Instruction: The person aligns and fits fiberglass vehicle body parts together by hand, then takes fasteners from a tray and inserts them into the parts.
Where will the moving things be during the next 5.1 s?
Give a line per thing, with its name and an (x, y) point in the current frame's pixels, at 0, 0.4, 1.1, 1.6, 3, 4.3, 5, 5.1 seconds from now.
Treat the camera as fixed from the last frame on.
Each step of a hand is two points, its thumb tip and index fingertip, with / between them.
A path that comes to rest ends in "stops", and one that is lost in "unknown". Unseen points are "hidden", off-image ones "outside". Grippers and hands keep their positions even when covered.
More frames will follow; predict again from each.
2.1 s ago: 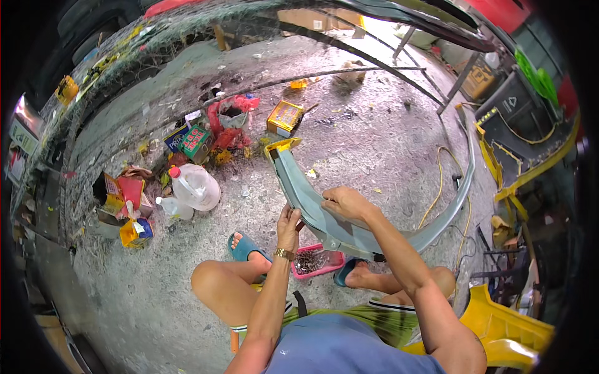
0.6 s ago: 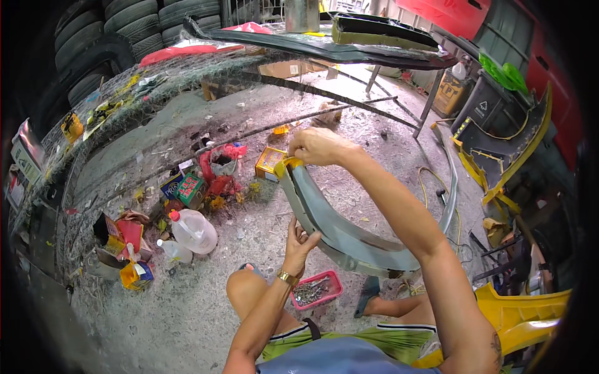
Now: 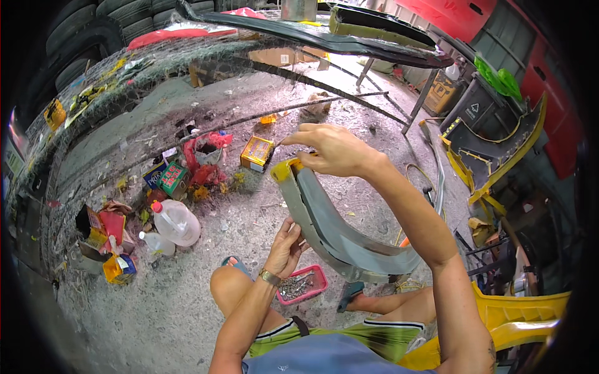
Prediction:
long curved grey fiberglass bumper lip: (384, 256) (372, 264) (387, 248) (384, 253) (379, 249) stops
short grey fiberglass shell with yellow end: (307, 227) (310, 233) (327, 209) (323, 213) (287, 217) stops
small metal bolt: hidden hidden hidden (302, 241) (285, 242) stops
left hand: (296, 224)/(301, 217) (296, 223)/(308, 215) (306, 182)/(320, 181) (304, 187)/(311, 195) (274, 197)/(285, 205) stops
right hand: (307, 150)/(295, 141) (300, 172)/(297, 164) (324, 299)/(313, 295) (310, 243)/(303, 240) (294, 243)/(290, 241) (290, 245)/(288, 241) stops

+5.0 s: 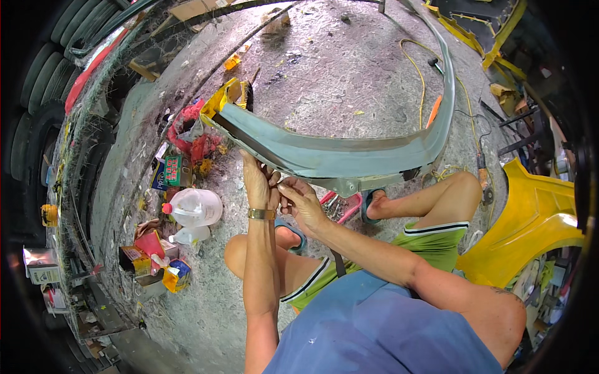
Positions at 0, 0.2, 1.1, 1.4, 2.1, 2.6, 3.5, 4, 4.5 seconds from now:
long curved grey fiberglass bumper lip: (388, 152) (389, 154) (394, 154) (394, 153) (405, 147) (407, 152) (396, 137) (390, 132) (381, 135)
short grey fiberglass shell with yellow end: (268, 160) (269, 161) (284, 174) (279, 174) (291, 172) (282, 164) (287, 104) (298, 82) (294, 85)
small metal bolt: (278, 186) (279, 187) (336, 195) (352, 197) hidden hidden hidden hidden hidden
left hand: (241, 148)/(260, 151) (241, 148)/(259, 152) (237, 147)/(249, 157) (237, 150)/(246, 159) (251, 161)/(256, 156) (273, 160)/(266, 147) (293, 120)/(281, 109) (293, 112)/(282, 95) (286, 112)/(271, 84)
right hand: (282, 187)/(282, 186) (285, 188)/(285, 186) (347, 192)/(347, 192) (362, 195)/(356, 203) (361, 182)/(361, 194) (362, 186)/(366, 197) (366, 179)/(361, 176) (365, 119)/(355, 114) (356, 117)/(344, 108)

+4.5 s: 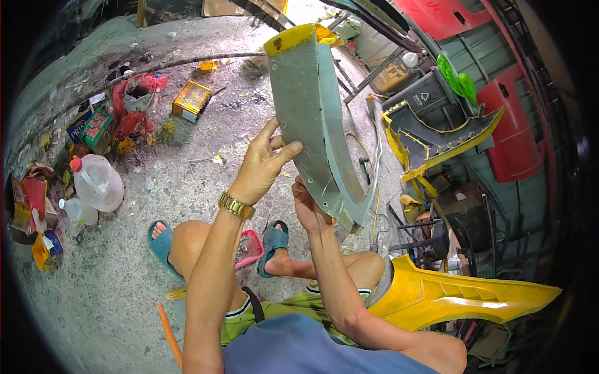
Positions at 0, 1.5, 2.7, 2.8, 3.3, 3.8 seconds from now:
long curved grey fiberglass bumper lip: (352, 198) (346, 202) (330, 203) (329, 203) (335, 196) (346, 215)
short grey fiberglass shell with yellow end: (304, 126) (282, 140) (273, 139) (273, 139) (272, 133) (257, 168)
left hand: (303, 144)/(291, 113) (295, 158)/(270, 117) (298, 169)/(257, 118) (295, 169)/(255, 119) (297, 164)/(253, 116) (283, 196)/(254, 156)
right hand: (328, 177)/(320, 166) (315, 180)/(300, 168) (303, 171)/(289, 161) (303, 175)/(290, 166) (302, 168)/(287, 160) (273, 262)/(269, 262)

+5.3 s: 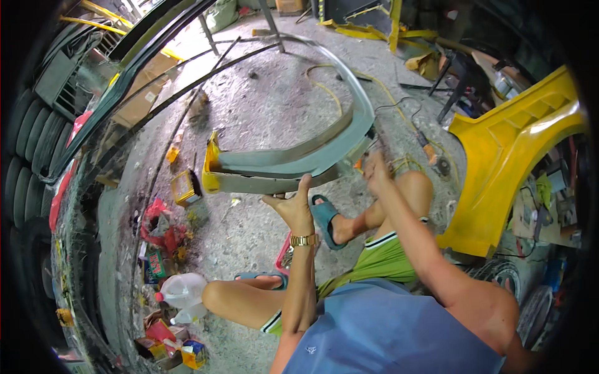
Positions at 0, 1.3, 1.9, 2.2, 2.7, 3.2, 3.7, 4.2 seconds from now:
long curved grey fiberglass bumper lip: (339, 140) (357, 158) (360, 149) (366, 150) (331, 139) (338, 171) (321, 191) (309, 191)
short grey fiberglass shell with yellow end: (267, 185) (307, 192) (342, 182) (344, 181) (349, 182) (308, 200) (347, 173) (348, 160)
left hand: (304, 175)/(266, 179) (263, 204)/(279, 196) (301, 211)/(308, 194) (308, 213)/(314, 197) (312, 210)/(311, 194) (296, 222)/(301, 207) (256, 219)/(281, 209) (245, 207)/(290, 193)
right hand: (375, 148)/(374, 163) (373, 178)/(359, 190) (395, 181)/(379, 186) (401, 177)/(386, 182) (387, 196)/(382, 206) (325, 220)/(327, 212) (367, 179)/(361, 165) (368, 159)/(361, 145)

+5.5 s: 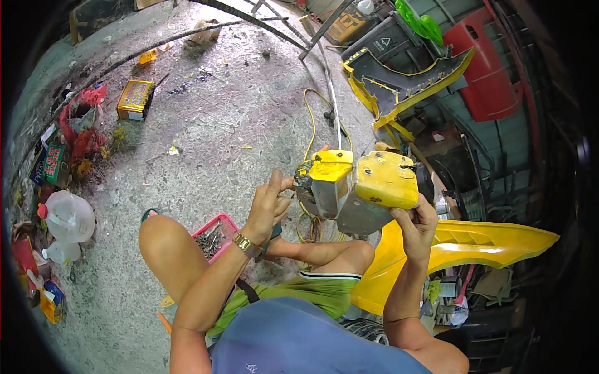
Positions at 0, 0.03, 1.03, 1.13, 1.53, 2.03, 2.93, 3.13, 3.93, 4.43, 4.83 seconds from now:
long curved grey fiberglass bumper lip: (329, 194) (329, 194) (350, 164) (354, 170) (348, 192) (329, 190) (344, 171) (339, 172) (304, 145) (309, 139) (316, 139)
short grey fiberglass shell with yellow end: (377, 194) (376, 194) (318, 190) (313, 188) (300, 186) (269, 180) (275, 164) (269, 168) (283, 152) (284, 153) (293, 150)
left hand: (275, 169)/(301, 186) (274, 170)/(301, 186) (303, 199)/(299, 188) (298, 197)/(293, 186) (281, 183)/(277, 173) (244, 163)/(246, 157) (203, 164)/(247, 161) (198, 187)/(242, 181) (136, 283)/(147, 274) (145, 281)/(126, 284) (155, 295)/(134, 291)
right hand: (394, 208)/(399, 194) (390, 209)/(395, 194) (329, 207)/(346, 193) (327, 207)/(343, 186) (336, 229)/(334, 224) (295, 212)/(284, 214) (318, 194)/(308, 199) (311, 194)/(301, 200) (309, 192)/(296, 197) (305, 194)/(291, 196) (313, 192)/(297, 191)

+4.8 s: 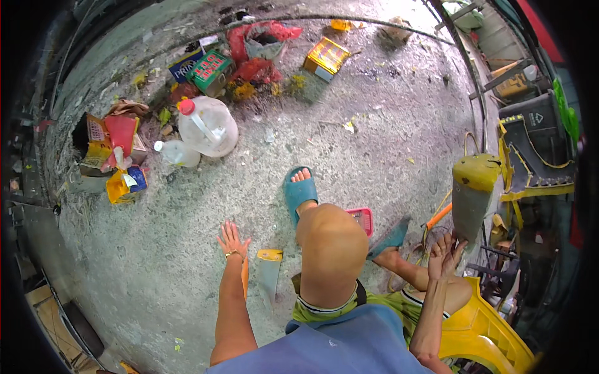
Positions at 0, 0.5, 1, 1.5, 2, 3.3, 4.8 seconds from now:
long curved grey fiberglass bumper lip: (492, 201) (484, 197) (492, 192) (493, 197) (482, 191) (520, 221) (511, 200)
short grey fiberglass shell with yellow end: (472, 198) (463, 196) (471, 197) (472, 194) (462, 192) (508, 173) (488, 141)
left hand: (250, 239)/(231, 223) (232, 258)/(226, 257) (254, 205)/(240, 190) (259, 233)/(244, 213) (231, 243)/(213, 218) (498, 195)/(496, 188) (488, 154)/(484, 153)
right hand: (466, 241)/(457, 234) (460, 238)/(451, 234) (464, 239)/(454, 235) (466, 239)/(456, 232) (460, 235)/(450, 235) (510, 223)/(497, 218) (496, 202)/(487, 204)

